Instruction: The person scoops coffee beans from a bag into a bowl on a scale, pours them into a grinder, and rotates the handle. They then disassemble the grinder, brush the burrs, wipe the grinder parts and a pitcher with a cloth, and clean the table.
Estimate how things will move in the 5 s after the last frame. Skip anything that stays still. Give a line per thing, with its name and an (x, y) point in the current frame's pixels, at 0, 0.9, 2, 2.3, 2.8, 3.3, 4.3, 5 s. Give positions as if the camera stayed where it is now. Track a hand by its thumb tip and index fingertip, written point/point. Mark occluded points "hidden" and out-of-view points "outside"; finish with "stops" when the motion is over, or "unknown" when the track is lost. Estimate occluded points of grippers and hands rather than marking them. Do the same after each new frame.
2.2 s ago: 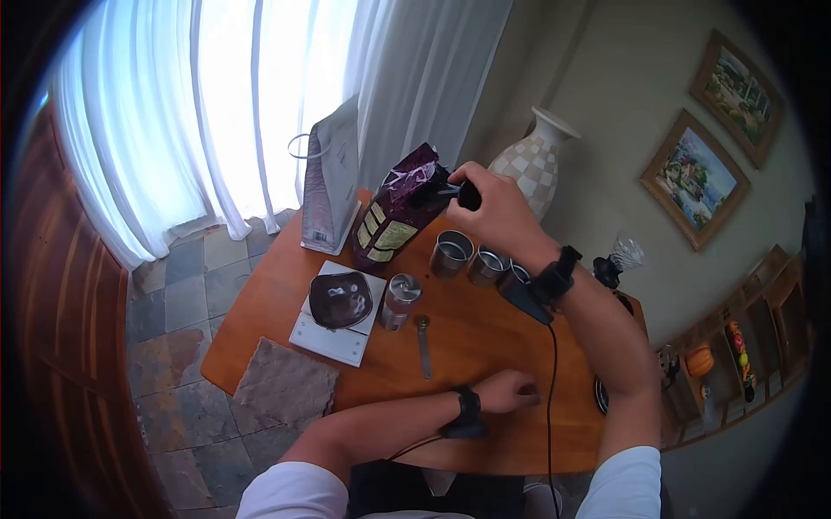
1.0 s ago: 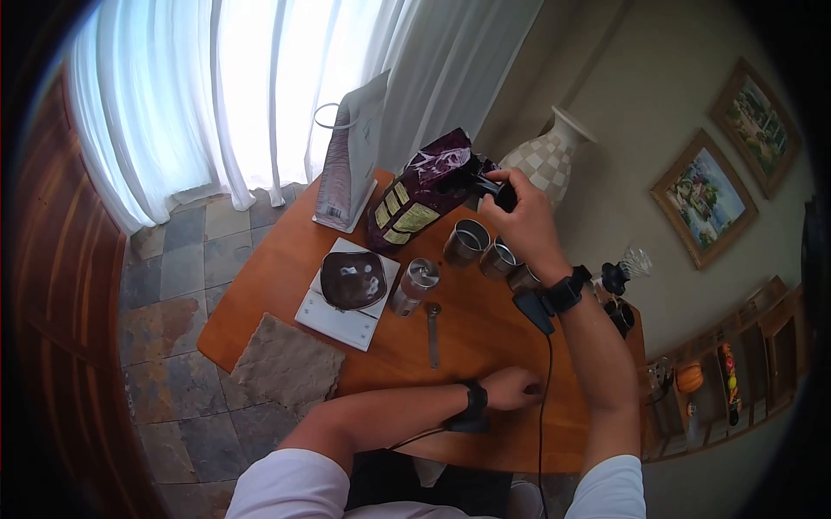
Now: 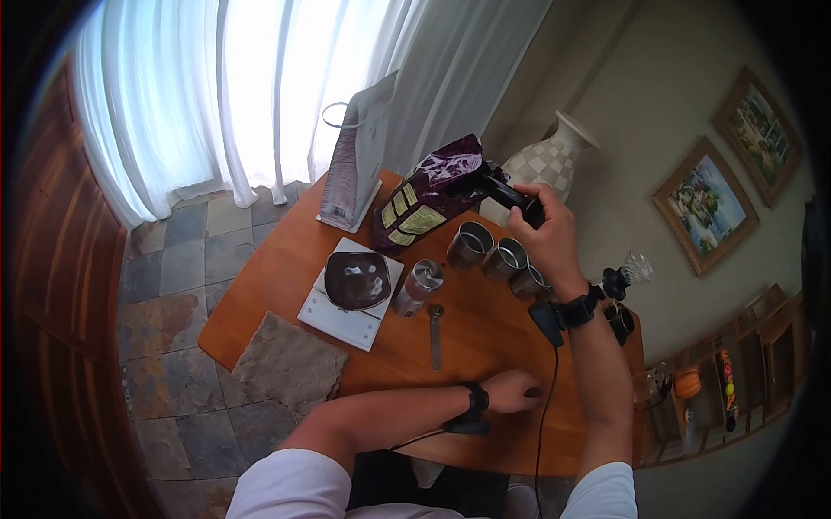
black coffee scoop: (504, 193) (506, 195) (498, 199) (498, 205) (481, 196) (496, 201) (454, 247) (413, 274)
right hand: (515, 210)/(520, 191) (516, 210)/(521, 194) (509, 217)/(515, 197) (505, 221)/(511, 201) (488, 211)/(493, 195) (500, 214)/(508, 199) (475, 276)/(480, 248) (434, 299)/(436, 273)

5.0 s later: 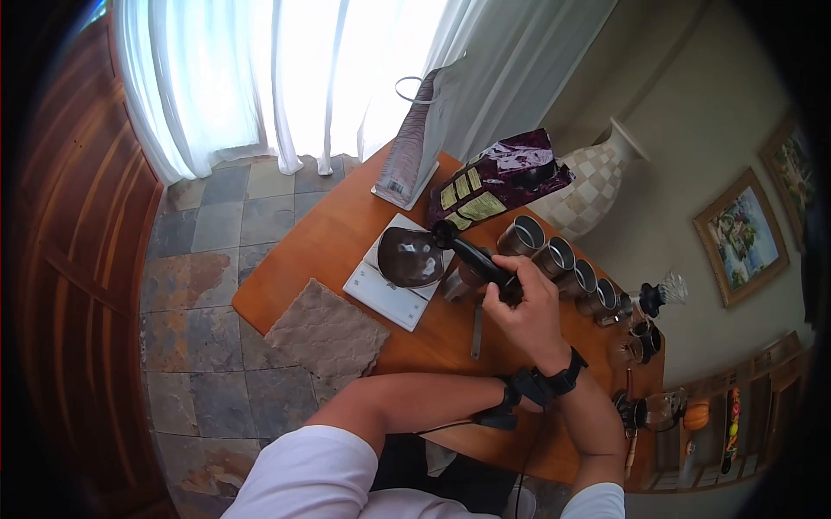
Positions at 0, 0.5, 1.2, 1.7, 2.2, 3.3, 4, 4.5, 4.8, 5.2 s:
black coffee scoop: (475, 259) (473, 265) (521, 241) (552, 204) (652, 242) (507, 252) stops
steel coffee grinder body: (461, 282) (461, 282) (461, 282) (461, 282) (461, 282) (461, 282) (461, 282) (461, 282) (500, 283) (593, 346)
round steel grinder lid: (483, 261) (483, 261) (483, 261) (483, 261) (483, 261) (483, 261) (483, 261) (483, 261) (530, 274) (613, 344)
left hand: (560, 405)/(566, 398) (556, 405)/(562, 398) (567, 404)/(569, 397) (567, 405)/(562, 400) (567, 405)/(563, 400) (540, 430)/(533, 422) (544, 429)/(533, 421) (544, 430)/(533, 421) (550, 429)/(535, 421) (568, 412)/(554, 408)
right hand: (492, 287)/(498, 261) (490, 289)/(495, 263) (541, 264)/(544, 245) (561, 223)/(558, 195) (652, 282)/(656, 258) (483, 273)/(488, 255) (491, 273)/(502, 248) (482, 277)/(502, 245) (511, 289)/(526, 260) (595, 344)/(617, 335)

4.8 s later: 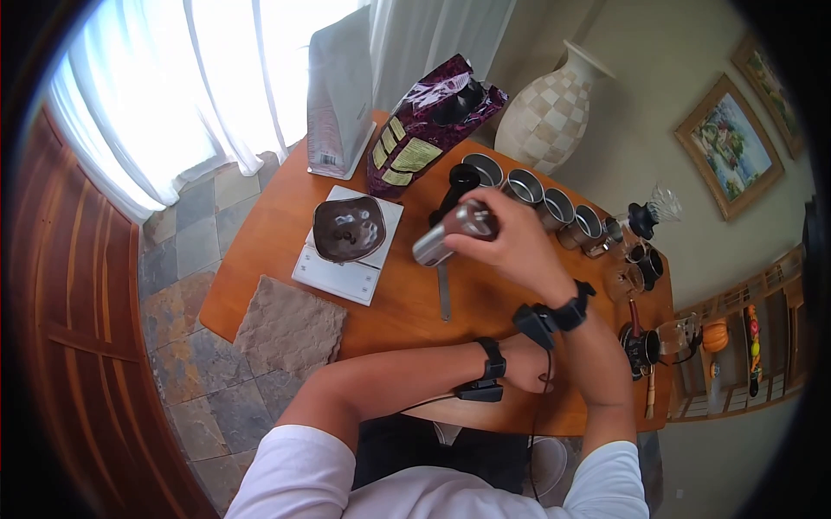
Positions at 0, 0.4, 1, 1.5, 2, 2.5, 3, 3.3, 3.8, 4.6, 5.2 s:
dark brown bowl: (349, 228) (349, 228) (349, 228) (349, 228) (349, 228) (349, 229) (428, 248) (523, 274) (556, 294) (565, 303) (569, 306)
steel coffee grinder body: (451, 235) (580, 285) (539, 316) (512, 325) (535, 345) (535, 340) (518, 320) stops
round steel grinder lid: (475, 218) (601, 280) (569, 314) (590, 321) (556, 293) stops
left hand: (548, 386)/(531, 378) (565, 363)/(549, 361) (540, 334)/(536, 314) (524, 351)/(518, 317) (468, 346)/(470, 312) (344, 208)/(313, 201) (403, 226)/(389, 210) (508, 241)/(491, 221) (550, 263)/(542, 241) (554, 280)/(561, 258) (549, 285)/(578, 265)
right hand: (453, 240)/(467, 203) (578, 284)/(604, 269) (557, 323)/(564, 303) (578, 338)/(572, 307) (542, 298)/(556, 279) (522, 361)/(526, 301) (502, 340)/(503, 312) (506, 342)/(511, 308) stops

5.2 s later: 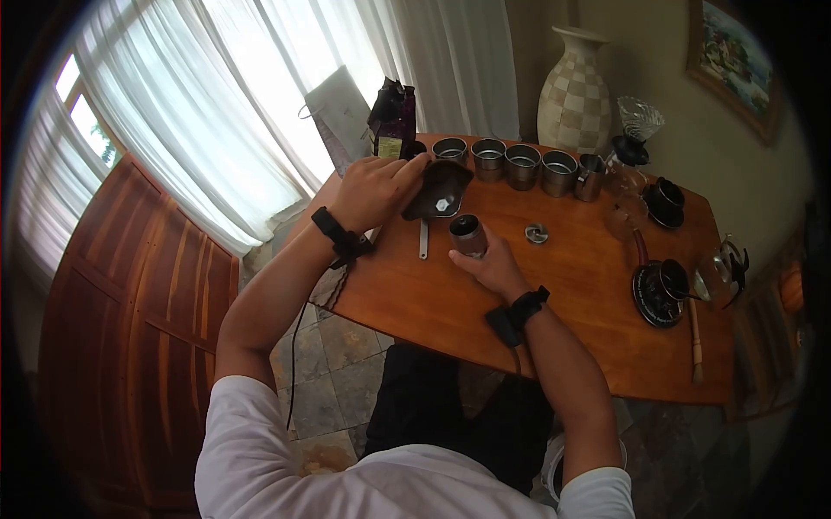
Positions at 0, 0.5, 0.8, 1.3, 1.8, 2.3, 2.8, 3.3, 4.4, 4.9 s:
dark brown bowl: (438, 189) (349, 194) (356, 197) stops
steel coffee grinder body: (470, 239) (471, 238) (472, 235) (474, 226) (465, 215) (463, 215) (459, 236) (442, 222) (465, 249) (464, 252)
round steel grinder lid: (536, 232) (536, 232) (536, 232) (536, 232) (533, 231) (459, 198) (465, 215) (449, 201) (477, 222) (478, 224)
metal grinder crank handle: (423, 236) (423, 236) (423, 236) (423, 236) (423, 236) (423, 236) (423, 236) (429, 228) (509, 228) (509, 226)
left hand: (418, 179)/(428, 156) (333, 191)/(335, 196) (344, 187)/(339, 190) (482, 233)/(479, 203) (477, 221)/(475, 199) (473, 225)/(474, 204) (465, 242)/(471, 215) (449, 225)/(452, 198) (476, 240)/(487, 209) (474, 240)/(489, 213)
right hand: (452, 254)/(461, 229) (453, 253)/(461, 228) (453, 251)/(461, 230) (456, 250)/(468, 219) (523, 239)/(536, 221) (456, 206)/(459, 179) (486, 190)/(487, 185) (424, 230)/(421, 214) (526, 211)/(526, 220) (523, 217)/(524, 227)

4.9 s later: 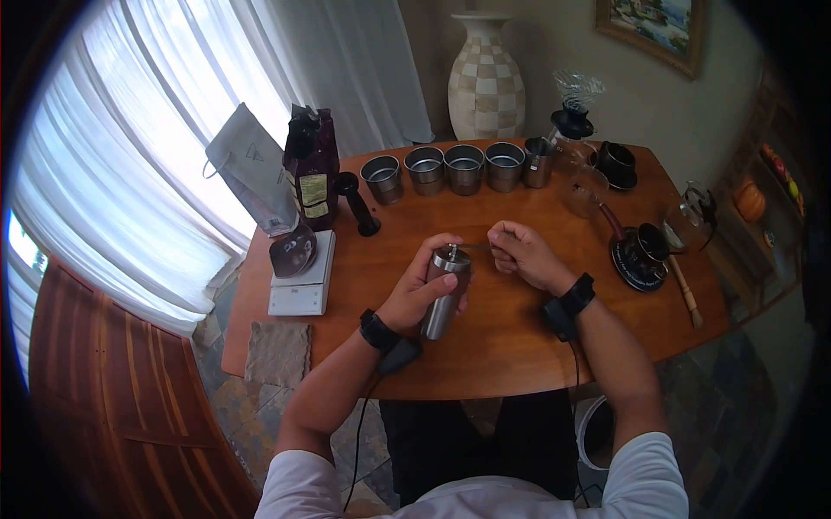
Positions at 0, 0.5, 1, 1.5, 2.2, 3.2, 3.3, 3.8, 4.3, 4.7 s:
steel coffee grinder body: (444, 293) (438, 287) (412, 259) (390, 246) (432, 262) (435, 267) (427, 263) (388, 247) (451, 242) (451, 242)
round steel grinder lid: (451, 257) (443, 249) (403, 249) (380, 232) (427, 256) (431, 259) (423, 255) (382, 234) (457, 234) (454, 235)
metal grinder crank handle: (476, 244) (470, 242) (432, 219) (410, 216) (401, 265) (419, 269) (418, 261) (414, 228) (411, 238) (408, 247)
left hand: (454, 277)/(458, 240) (450, 261)/(450, 233) (438, 271)/(431, 242) (416, 242)/(403, 229) (443, 274)/(438, 257) (454, 272)/(435, 253) (469, 279)/(452, 258) (415, 238)/(399, 227) (461, 253)/(445, 234) (484, 295)/(481, 263)
right hand: (492, 231)/(494, 241) (487, 234)/(490, 247) (448, 193)/(462, 187) (436, 200)/(444, 194) (380, 339)/(380, 314) (384, 345)/(385, 327) (379, 316)/(386, 295) (450, 224)/(463, 212) (399, 307)/(406, 279) (404, 272)/(410, 250)

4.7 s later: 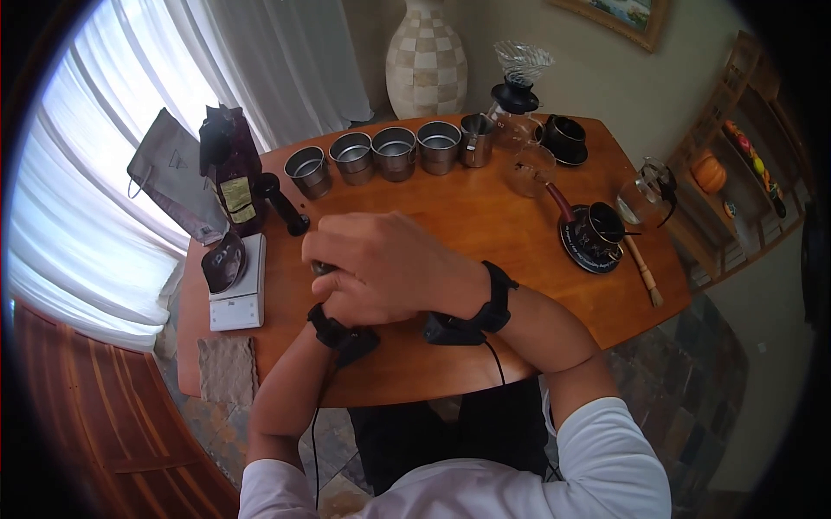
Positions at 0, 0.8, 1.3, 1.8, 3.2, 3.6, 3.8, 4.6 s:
steel coffee grinder body: (378, 242) (379, 241) (379, 263) (371, 250) (333, 235) (373, 262) (395, 277) (394, 277)
round steel grinder lid: (378, 236) (378, 236) (380, 257) (369, 240) (332, 224) (374, 255) (397, 272) (396, 271)
metal grinder crank handle: (322, 266) (331, 306) (386, 215) (351, 269) (360, 219) (318, 287) (377, 231) (381, 231)
left hand: (419, 299)/(412, 265) (410, 277)/(399, 252) (408, 275)/(389, 252) (389, 259)/(376, 242) (368, 234)/(349, 222) (423, 272)/(406, 249) (422, 289)/(408, 267) (423, 295)/(408, 265)
right hand: (322, 292)/(325, 268) (333, 322)/(324, 301) (385, 177)/(391, 165) (345, 340)/(344, 318) (399, 218)/(410, 204) (327, 296)/(319, 273) (363, 195)/(369, 177) (369, 189)/(373, 175)

